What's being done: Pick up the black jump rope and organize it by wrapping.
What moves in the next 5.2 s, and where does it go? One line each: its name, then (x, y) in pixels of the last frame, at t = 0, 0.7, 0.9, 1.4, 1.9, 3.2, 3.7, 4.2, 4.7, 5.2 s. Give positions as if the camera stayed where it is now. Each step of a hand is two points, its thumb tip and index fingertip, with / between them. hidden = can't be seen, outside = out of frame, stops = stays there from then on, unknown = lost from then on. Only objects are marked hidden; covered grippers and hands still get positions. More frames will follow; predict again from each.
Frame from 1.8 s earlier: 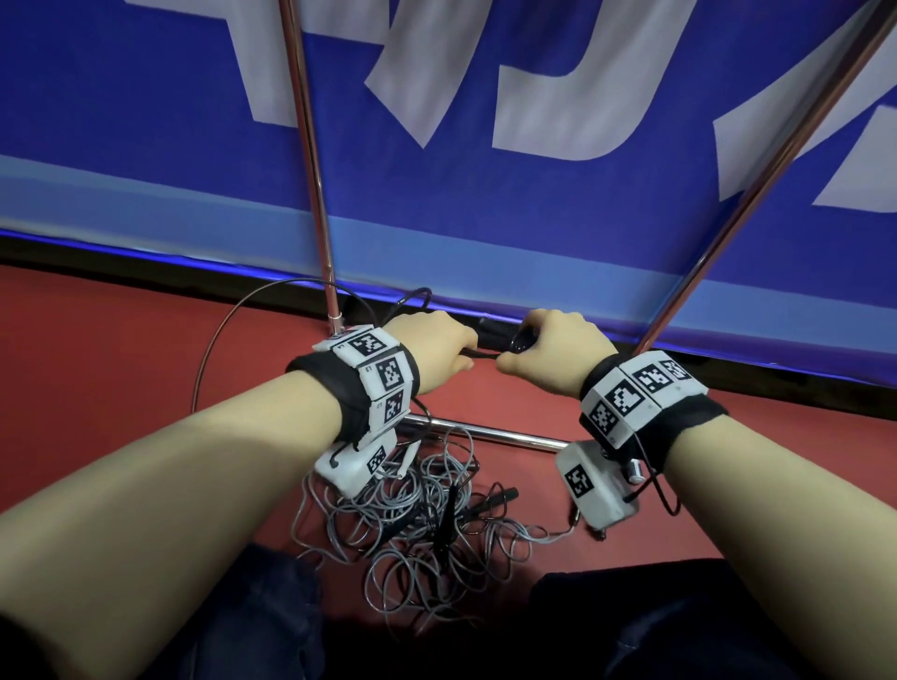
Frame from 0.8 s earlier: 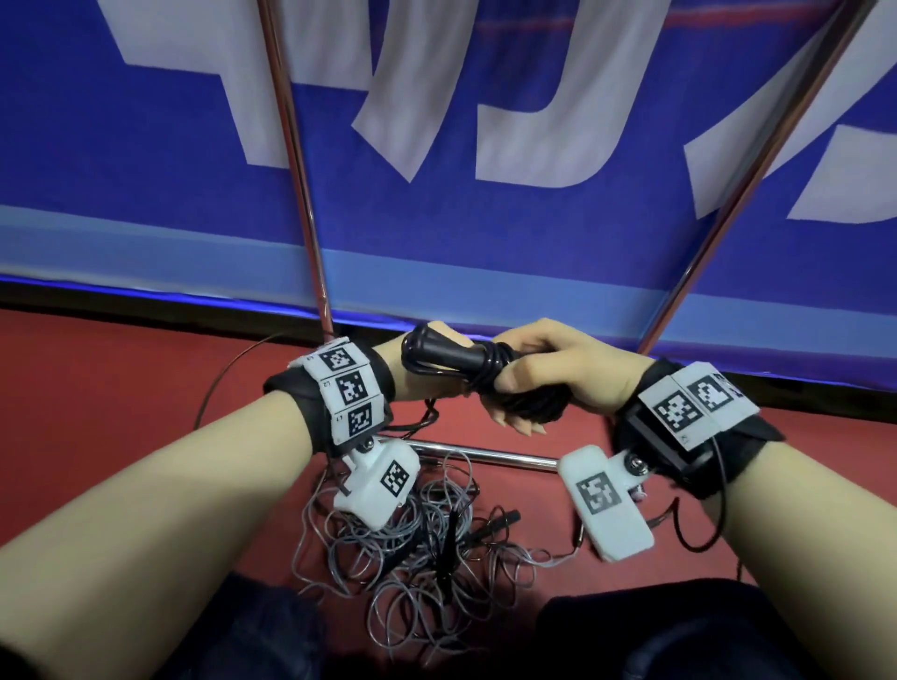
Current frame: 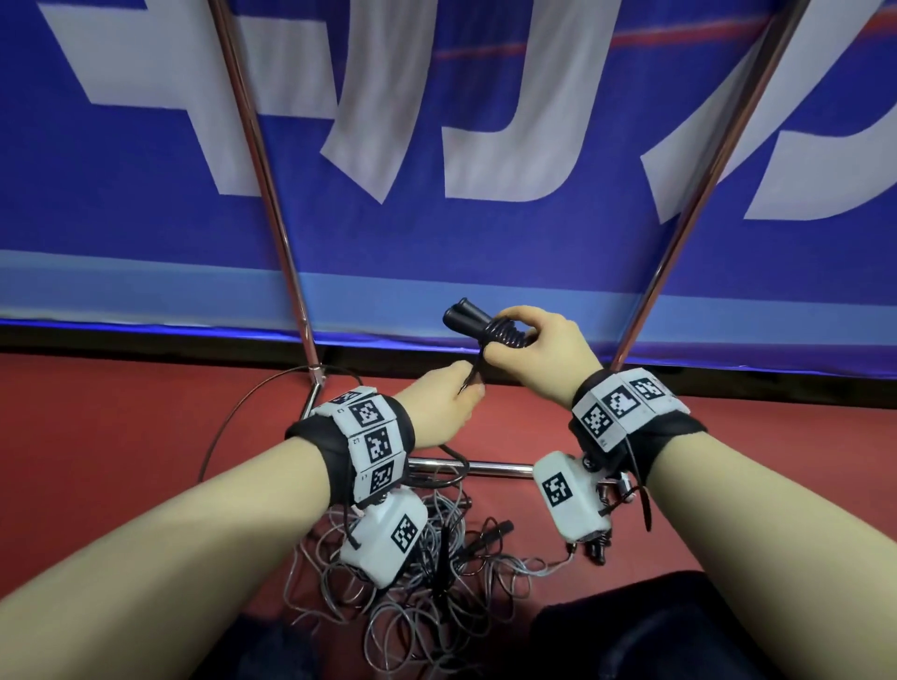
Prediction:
black jump rope: (502, 334) (471, 413) (461, 445) (464, 398) (451, 375) (524, 338) (477, 360) (472, 357) (483, 425) (486, 412)
left hand: (484, 381)/(479, 394) (432, 379)/(441, 374) (439, 380)/(439, 380) (471, 426)/(466, 425) (473, 420)/(448, 434) (455, 375)/(452, 395) (463, 372)/(459, 349) (464, 376)/(459, 384) (455, 418)/(446, 403) (448, 400)/(488, 380)
right hand: (485, 346)/(490, 321) (470, 434)/(457, 397) (470, 459)/(436, 444) (464, 409)/(449, 407) (454, 387)/(423, 355) (528, 347)/(521, 339) (463, 335)/(449, 363) (475, 359)/(470, 339) (495, 438)/(470, 413) (492, 421)/(473, 424)

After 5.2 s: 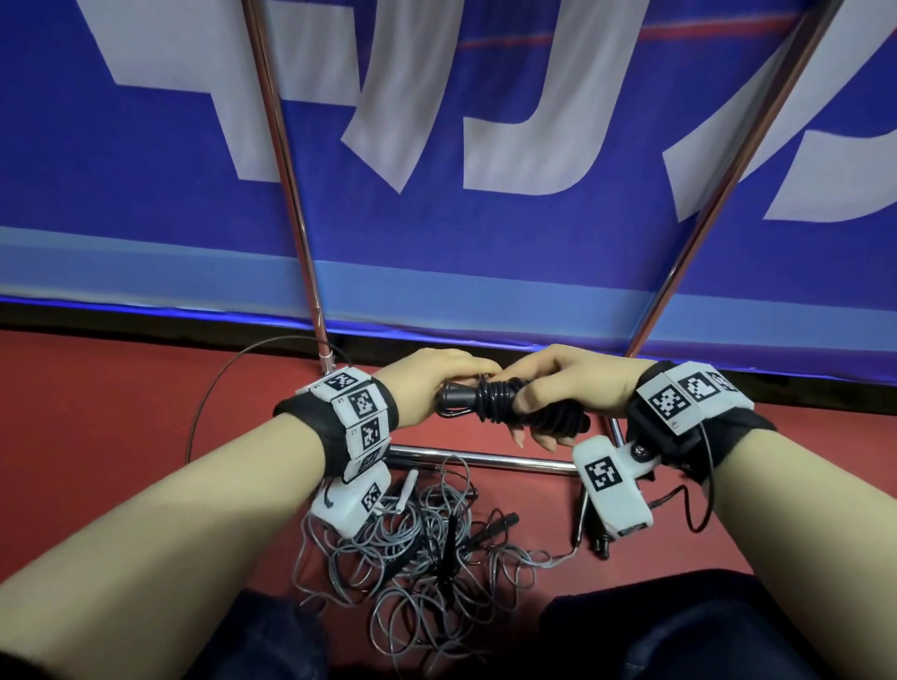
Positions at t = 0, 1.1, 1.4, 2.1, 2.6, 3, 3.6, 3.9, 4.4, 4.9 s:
black jump rope: (502, 402) (501, 332) (486, 338) (480, 337) (471, 344) (490, 330) (487, 348) (473, 349) (468, 343) (457, 343)
left hand: (463, 390)/(504, 371) (481, 344)/(490, 343) (466, 308)/(475, 343) (475, 310)/(481, 327) (453, 308)/(492, 348) (438, 294)/(483, 337) (488, 284)/(506, 305) (478, 283)/(476, 305) (486, 290)/(468, 301) (456, 273)/(469, 289)
right hand: (509, 411)/(489, 413) (507, 342)/(489, 306) (478, 357)/(474, 309) (452, 355)/(482, 316) (444, 366)/(474, 327) (459, 339)/(487, 325) (490, 272)/(467, 311) (478, 273)/(447, 320) (494, 269)/(485, 269) (476, 283)/(485, 289)

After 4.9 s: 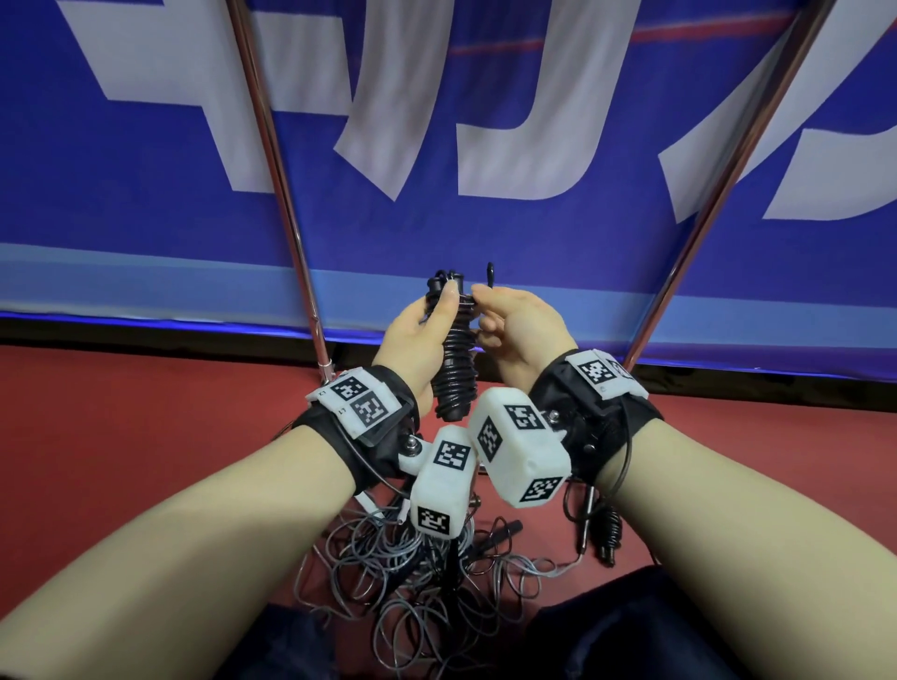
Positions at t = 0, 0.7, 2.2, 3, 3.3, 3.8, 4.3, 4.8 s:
black jump rope: (454, 353) (447, 360) (451, 379) (464, 379) (457, 377) (480, 378) (465, 389) (475, 391)
left hand: (452, 283)/(466, 297) (436, 296)/(472, 301) (454, 326)/(464, 326) (457, 320)/(473, 329) (452, 319)/(453, 320) (461, 320)/(457, 328) (450, 328)/(444, 337) (446, 342)/(463, 334)
right hand: (472, 293)/(481, 298) (474, 288)/(465, 284) (476, 320)/(480, 336) (470, 318)/(478, 322) (468, 328)/(464, 323) (493, 321)/(479, 315) (463, 334)/(433, 301) (436, 344)/(432, 311)

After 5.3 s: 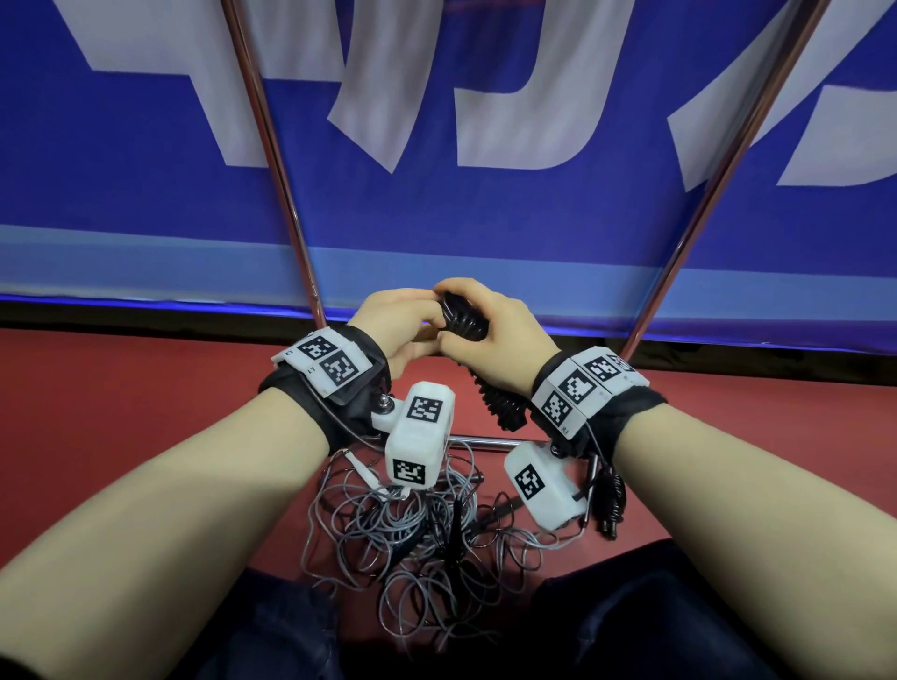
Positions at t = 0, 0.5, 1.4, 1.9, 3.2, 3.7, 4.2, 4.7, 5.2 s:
black jump rope: (474, 336) (481, 326) (490, 338) (513, 367) (446, 323) (395, 197) outside outside outside
left hand: (438, 331)/(457, 310) (448, 296)/(447, 292) (468, 310)/(448, 323) (488, 327)/(467, 347) (452, 277)/(454, 276) (402, 143)/(410, 144) outside outside outside
right hand: (441, 336)/(433, 291) (444, 317)/(452, 271) (463, 340)/(460, 313) (478, 352)/(476, 328) (468, 261)/(467, 275) (414, 120)/(413, 140) outside outside outside

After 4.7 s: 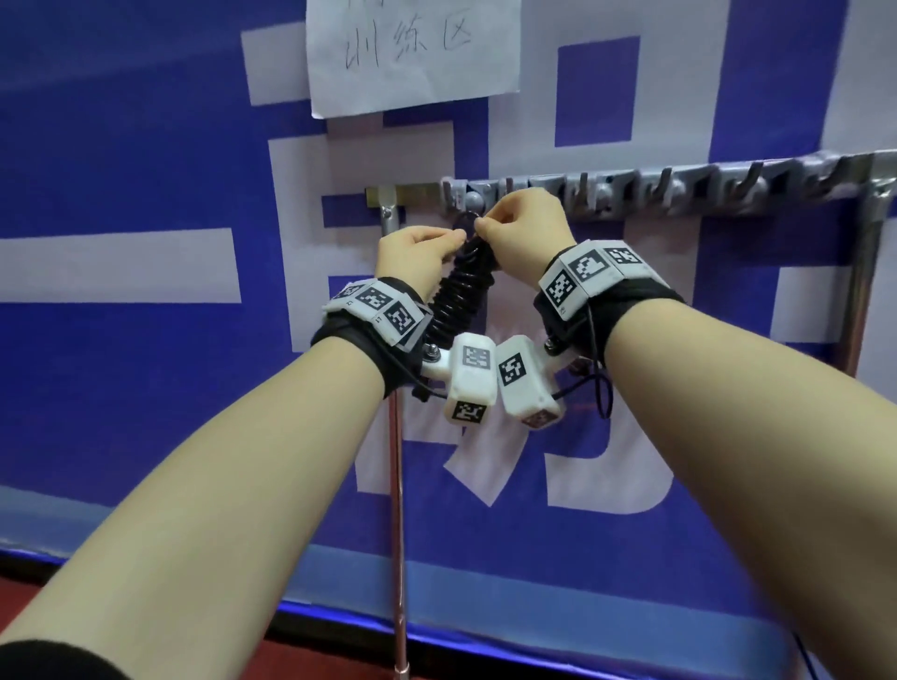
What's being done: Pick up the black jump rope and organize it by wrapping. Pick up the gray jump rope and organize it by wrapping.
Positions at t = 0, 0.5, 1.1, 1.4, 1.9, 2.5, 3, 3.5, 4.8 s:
black jump rope: (460, 292) (441, 239) (446, 259) (451, 272) (453, 275) hidden hidden hidden hidden
left hand: (463, 234)/(463, 236) (448, 198)/(444, 213) (451, 214)/(454, 224) (443, 232)/(438, 240) (488, 388)/(485, 414) outside outside outside outside
right hand: (478, 216)/(480, 236) (464, 186)/(468, 199) (458, 206)/(458, 229) (481, 241)/(476, 232) (565, 450)/(562, 458) outside outside outside outside

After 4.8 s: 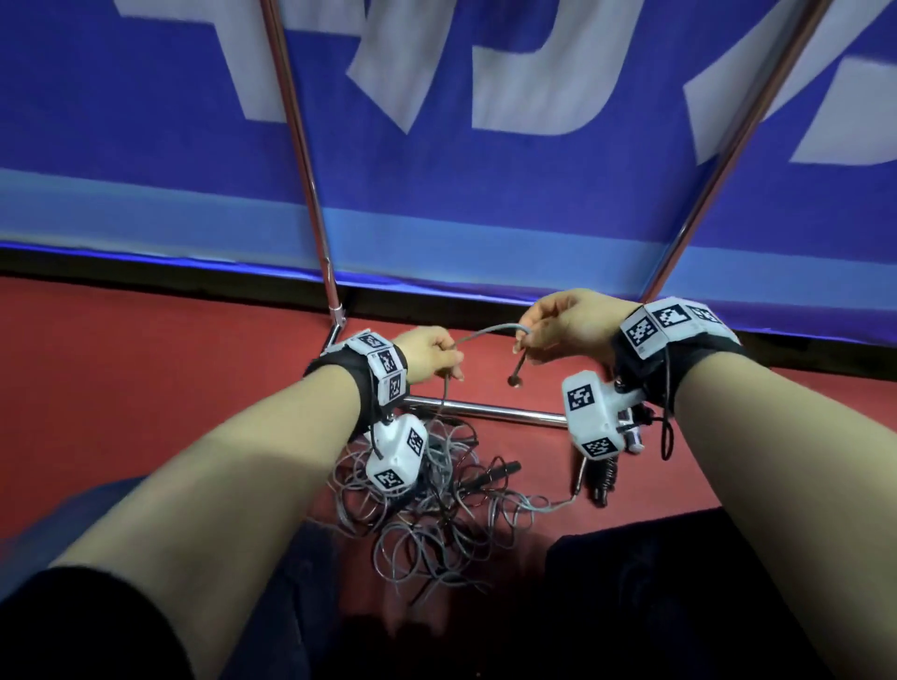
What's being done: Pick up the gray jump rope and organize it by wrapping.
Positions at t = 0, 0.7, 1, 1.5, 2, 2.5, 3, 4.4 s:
gray jump rope: (443, 470) (446, 426) (442, 421) (437, 416) (446, 412) (448, 379) (451, 390) (462, 390)
left hand: (465, 353)/(457, 362) (464, 283)/(471, 271) (461, 301)/(463, 293) (446, 301)/(452, 309) (443, 250)/(451, 250) (466, 336)/(464, 359) (460, 248)/(466, 279) (470, 240)/(469, 276)
right hand: (532, 345)/(525, 339) (476, 284)/(479, 290) (470, 236)/(484, 266) (501, 289)/(509, 271) (455, 302)/(458, 326) (538, 157)/(516, 165) (461, 358)/(446, 346) (465, 342)/(452, 333)

